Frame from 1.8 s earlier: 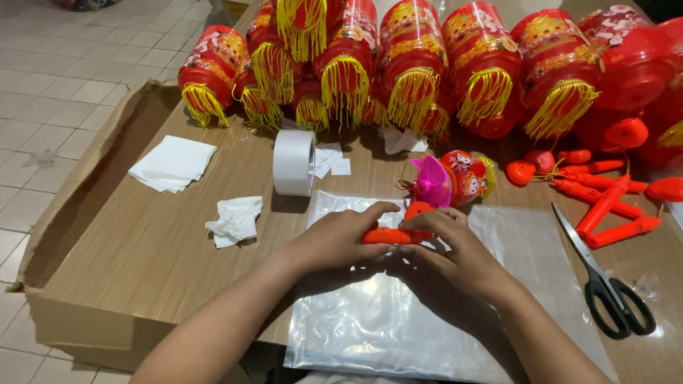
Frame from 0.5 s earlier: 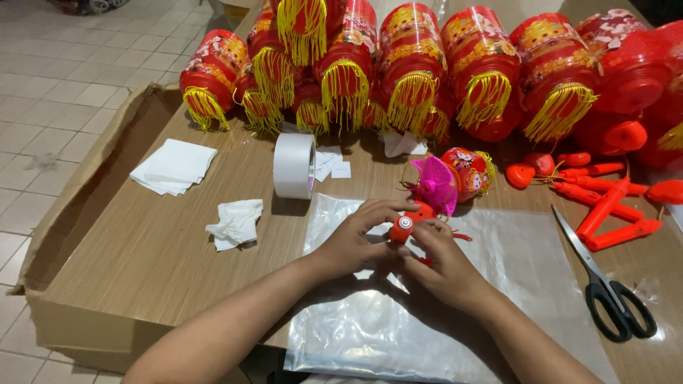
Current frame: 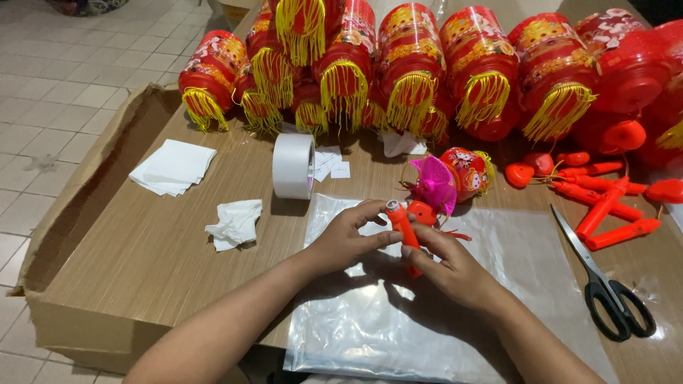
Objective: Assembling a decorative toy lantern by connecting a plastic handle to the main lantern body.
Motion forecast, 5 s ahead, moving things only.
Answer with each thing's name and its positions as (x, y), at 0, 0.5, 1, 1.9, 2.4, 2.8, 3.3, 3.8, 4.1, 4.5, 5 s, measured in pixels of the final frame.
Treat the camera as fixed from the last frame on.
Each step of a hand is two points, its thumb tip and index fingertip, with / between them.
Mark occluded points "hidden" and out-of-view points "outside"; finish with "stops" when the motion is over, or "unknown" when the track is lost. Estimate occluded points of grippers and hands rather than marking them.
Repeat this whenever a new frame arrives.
red plastic handle tube: (403, 226) (418, 216) (440, 189) (423, 209) (420, 211) (416, 212) (419, 208) (425, 207) (416, 217) (427, 215) (419, 212)
blue AA battery: (393, 206) (379, 200) (365, 177) hidden hidden hidden hidden (359, 180) stops
left hand: (404, 238)/(407, 211) (383, 203)/(390, 199) (350, 172)/(358, 174) (364, 193)/(364, 184) (363, 189)/(366, 175) (357, 189)/(360, 184) (361, 189)/(362, 171) (364, 184)/(377, 189) (386, 207)/(407, 231) (390, 211)/(402, 229) (378, 197)/(406, 226)
right hand: (402, 248)/(388, 233) (420, 232)/(424, 207) (444, 206)/(450, 186) (417, 235)/(424, 211) (416, 237)/(422, 213) (417, 238)/(421, 214) (416, 233)/(424, 208) (435, 224)/(434, 199) (434, 228)/(424, 210) (442, 222)/(432, 211) (438, 220)/(424, 212)

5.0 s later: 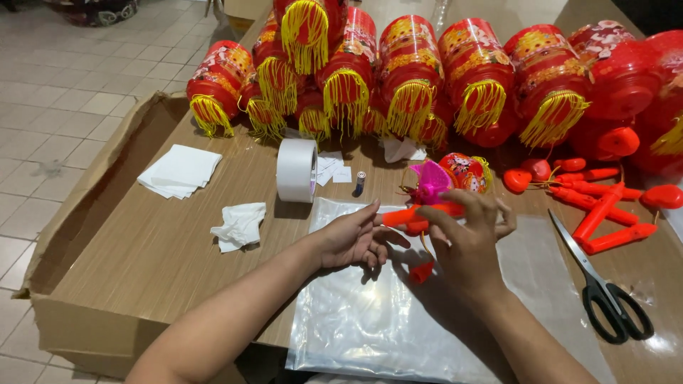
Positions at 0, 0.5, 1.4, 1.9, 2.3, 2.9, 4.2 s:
red plastic handle tube: (418, 214) (452, 184) (459, 200) (456, 197) (449, 195) (367, 197) (387, 233)
small red handle cap: (420, 272) (420, 272) (420, 272) (420, 272) (420, 272) (421, 272) (418, 235)
blue AA battery: (378, 219) (376, 206) hidden hidden hidden hidden (367, 177)
left hand: (378, 199)/(406, 228) (377, 200)/(377, 211) (374, 171)/(371, 165) (372, 180)/(370, 175) (420, 169)/(421, 161) (384, 188)/(387, 187) (397, 241)/(401, 227)
right hand: (437, 222)/(422, 214) (455, 202)/(459, 180) (441, 216)/(457, 200) (435, 217)/(449, 201) (432, 222)/(445, 201) (418, 297)/(412, 259) (416, 246)/(412, 223)

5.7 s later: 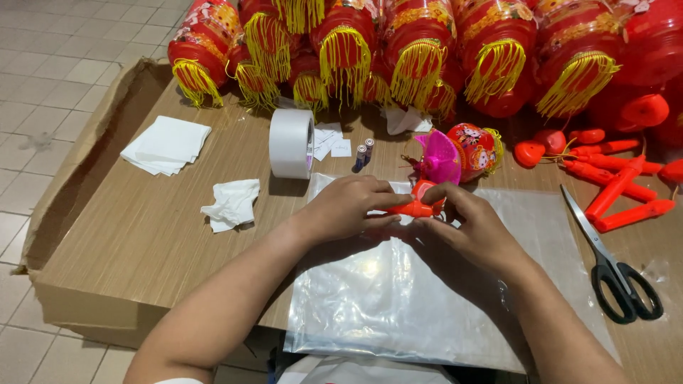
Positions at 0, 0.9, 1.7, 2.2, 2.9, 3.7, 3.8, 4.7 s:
red plastic handle tube: (399, 208) (402, 205) (406, 207) (403, 202) (405, 206) (413, 208) (409, 206) (406, 189)
small red handle cap: (425, 209) (426, 208) (426, 207) (436, 206) (434, 208) (432, 211) (437, 208) (440, 193)
small lantern with pink top: (460, 154) (460, 154) (460, 154) (460, 154) (460, 154) (460, 154) (460, 154) (452, 166)
left hand: (398, 219)/(406, 201) (400, 218)/(406, 202) (405, 216)/(414, 202) (403, 212)/(404, 200) (405, 215)/(413, 199) (409, 218)/(422, 204) (407, 215)/(422, 199) (404, 199)/(409, 178)
right hand: (424, 225)/(423, 199) (422, 216)/(418, 204) (427, 209)/(427, 219) (418, 223)/(426, 195) (419, 220)/(422, 201) (427, 209)/(424, 210) (419, 224)/(423, 201) (431, 223)/(447, 178)

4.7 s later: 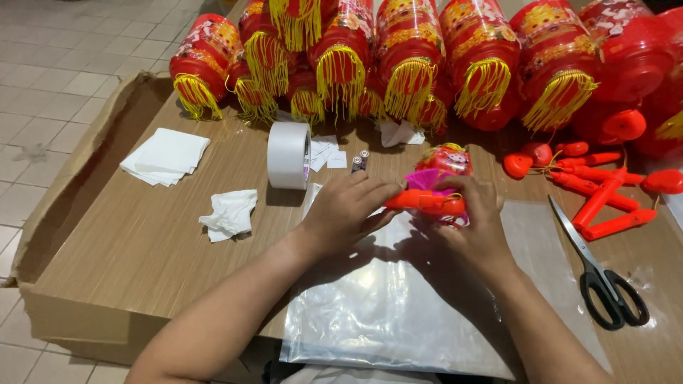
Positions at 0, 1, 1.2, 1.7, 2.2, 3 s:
red plastic handle tube: (399, 199) (373, 183) (373, 176) (372, 172) (374, 178) (346, 164)
small red handle cap: (431, 203) (400, 182) (398, 177) (403, 174) (401, 182) (352, 142)
small lantern with pink top: (443, 177) (451, 176) (456, 177) (459, 178) (418, 194) (427, 219)
left hand: (396, 209)/(402, 188) (367, 187)/(374, 168) (388, 198)/(377, 161) (381, 182)/(380, 162) (378, 186)/(377, 170) (359, 170)/(347, 140)
right hand: (423, 232)/(438, 188) (452, 202)/(454, 178) (435, 221)/(441, 184) (440, 215)/(453, 177) (488, 186)/(484, 164) (437, 275)/(415, 207)

